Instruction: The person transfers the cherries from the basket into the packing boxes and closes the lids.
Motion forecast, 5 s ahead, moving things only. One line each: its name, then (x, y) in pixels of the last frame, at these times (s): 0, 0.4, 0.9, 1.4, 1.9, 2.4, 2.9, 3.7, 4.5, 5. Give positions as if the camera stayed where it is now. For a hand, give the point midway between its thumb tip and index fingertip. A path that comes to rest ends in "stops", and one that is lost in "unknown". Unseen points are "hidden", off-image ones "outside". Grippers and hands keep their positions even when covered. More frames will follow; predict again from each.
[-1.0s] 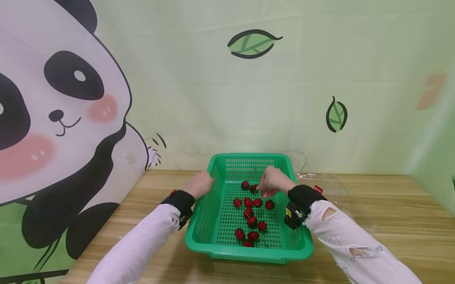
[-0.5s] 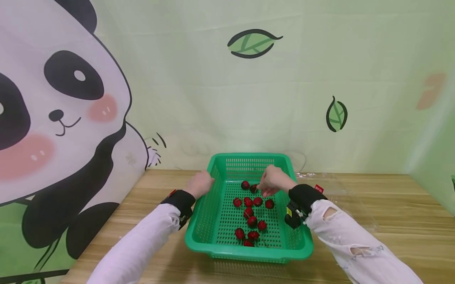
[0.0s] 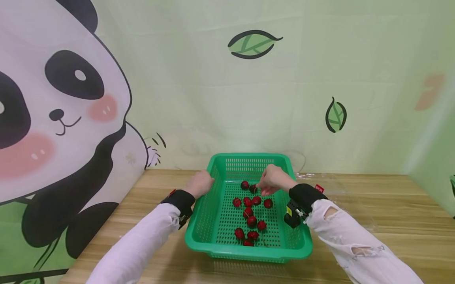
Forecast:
pair of red cherries: (262, 201) (263, 200) (265, 197) (267, 193) (270, 189) (272, 188) (276, 186) (283, 183) (290, 180) (294, 180)
right hand: (252, 184) (253, 183) (256, 180) (259, 177) (262, 174) (264, 172) (268, 170) (275, 168) (282, 165) (286, 164)

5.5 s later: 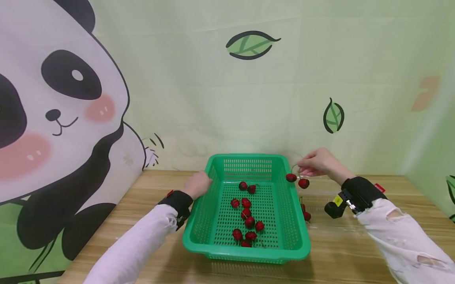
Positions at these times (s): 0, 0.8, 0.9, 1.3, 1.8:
pair of red cherries: (298, 179) (306, 182) (307, 182) (311, 187) (314, 193)
right hand: (289, 163) (297, 166) (298, 167) (303, 171) (305, 176)

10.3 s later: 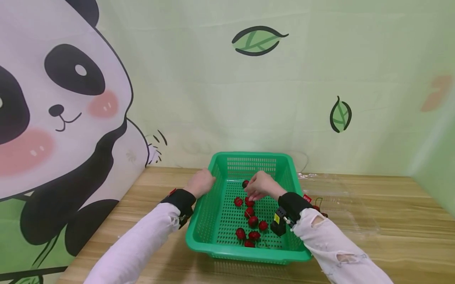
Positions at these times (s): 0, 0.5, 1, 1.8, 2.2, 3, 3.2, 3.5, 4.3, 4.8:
pair of red cherries: (244, 201) (244, 201) (244, 201) (244, 202) (244, 202) (243, 200) (242, 198) (243, 196) (247, 190) (253, 185)
right hand: (242, 187) (237, 188) (235, 191) (237, 195) (237, 194) (237, 189) (237, 187) (238, 185) (242, 177) (250, 172)

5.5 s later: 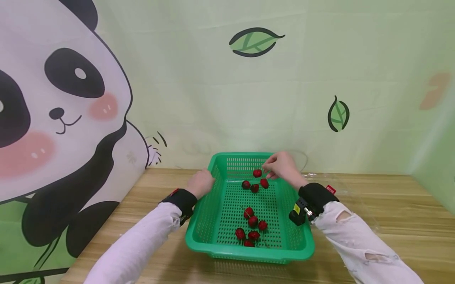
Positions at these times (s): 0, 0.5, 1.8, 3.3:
pair of red cherries: (262, 177) (268, 174) (296, 170) (322, 184)
right hand: (258, 166) (264, 161) (291, 157) (316, 172)

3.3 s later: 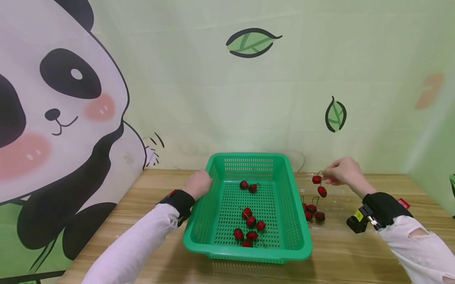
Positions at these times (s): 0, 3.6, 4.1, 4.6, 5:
pair of red cherries: (320, 185) hidden (327, 217) stops

